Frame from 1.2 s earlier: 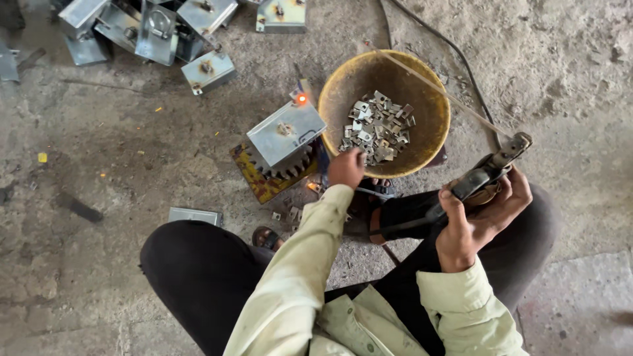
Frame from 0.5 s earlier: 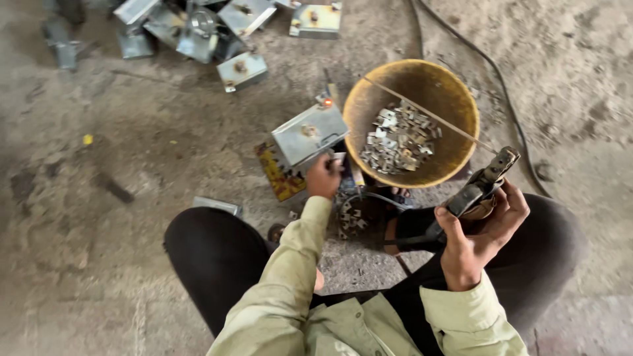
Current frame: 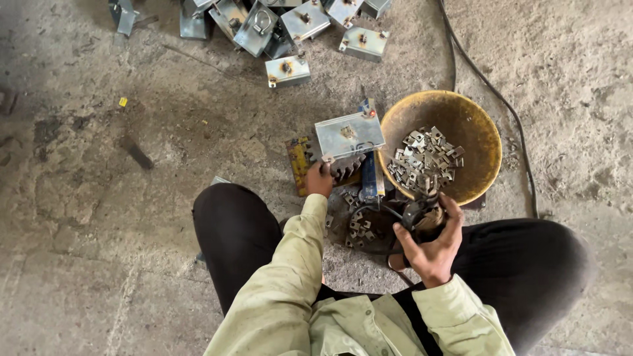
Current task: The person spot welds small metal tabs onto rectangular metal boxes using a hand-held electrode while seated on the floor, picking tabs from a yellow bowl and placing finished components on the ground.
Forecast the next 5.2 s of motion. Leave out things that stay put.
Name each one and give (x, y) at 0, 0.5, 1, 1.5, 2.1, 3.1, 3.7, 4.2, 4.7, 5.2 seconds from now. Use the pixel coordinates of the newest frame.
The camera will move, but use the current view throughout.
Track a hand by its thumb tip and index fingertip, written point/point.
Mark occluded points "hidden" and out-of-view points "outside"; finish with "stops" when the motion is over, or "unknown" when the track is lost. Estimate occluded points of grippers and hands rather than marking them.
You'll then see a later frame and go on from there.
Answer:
welding electrode holder: (419, 208) (406, 211) (405, 211) (417, 205) (413, 209) (481, 196) (493, 206) (459, 206) (406, 215) (400, 211)
rectangular metal box with tabs: (349, 135) (349, 135) (349, 135) (349, 135) (349, 135) (349, 136) (361, 162) (325, 137) (324, 135) (325, 129)
small metal tab: (327, 159) (327, 159) hidden hidden hidden (333, 155) (336, 177) (351, 139) (351, 142) hidden
left hand: (329, 162)/(325, 165) (325, 160)/(327, 163) (327, 161)/(328, 165) (324, 166)/(317, 165) (327, 161)/(322, 162) (314, 124)/(311, 122) (338, 156)/(338, 152) (319, 158)/(322, 154) stops
right hand: (399, 227)/(445, 197) (387, 234)/(402, 219) (389, 230)/(424, 197) (397, 224)/(431, 194) (395, 228)/(427, 196) (455, 208)/(498, 195) (470, 214)/(512, 202) (432, 220)/(481, 203) (392, 232)/(424, 198) (390, 227)/(419, 193)

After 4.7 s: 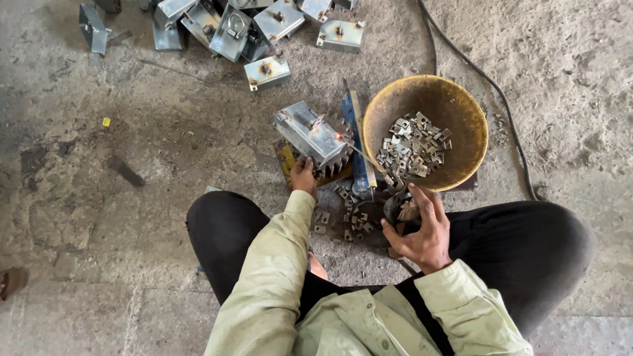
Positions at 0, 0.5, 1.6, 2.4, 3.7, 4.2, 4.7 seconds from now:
welding electrode holder: (398, 202) (392, 199) (399, 189) (450, 178) (424, 170) (438, 177) (465, 178)
rectangular metal box with tabs: (311, 133) (311, 126) hidden outside hidden hidden hidden
rectangular metal box: hidden hidden hidden hidden (238, 276) (180, 181) (325, 137)
left hand: (309, 158)/(311, 153) (310, 156)/(311, 152) (311, 159)/(311, 158) (233, 1)/outside (261, 279)/(261, 277) (200, 182)/(190, 176) (289, 142)/(298, 137)
right hand: (386, 220)/(412, 183) (384, 215)/(408, 179) (389, 208)/(419, 174) (428, 198)/(474, 170) (418, 182)/(432, 157) (432, 188)/(446, 165) (456, 190)/(470, 169)

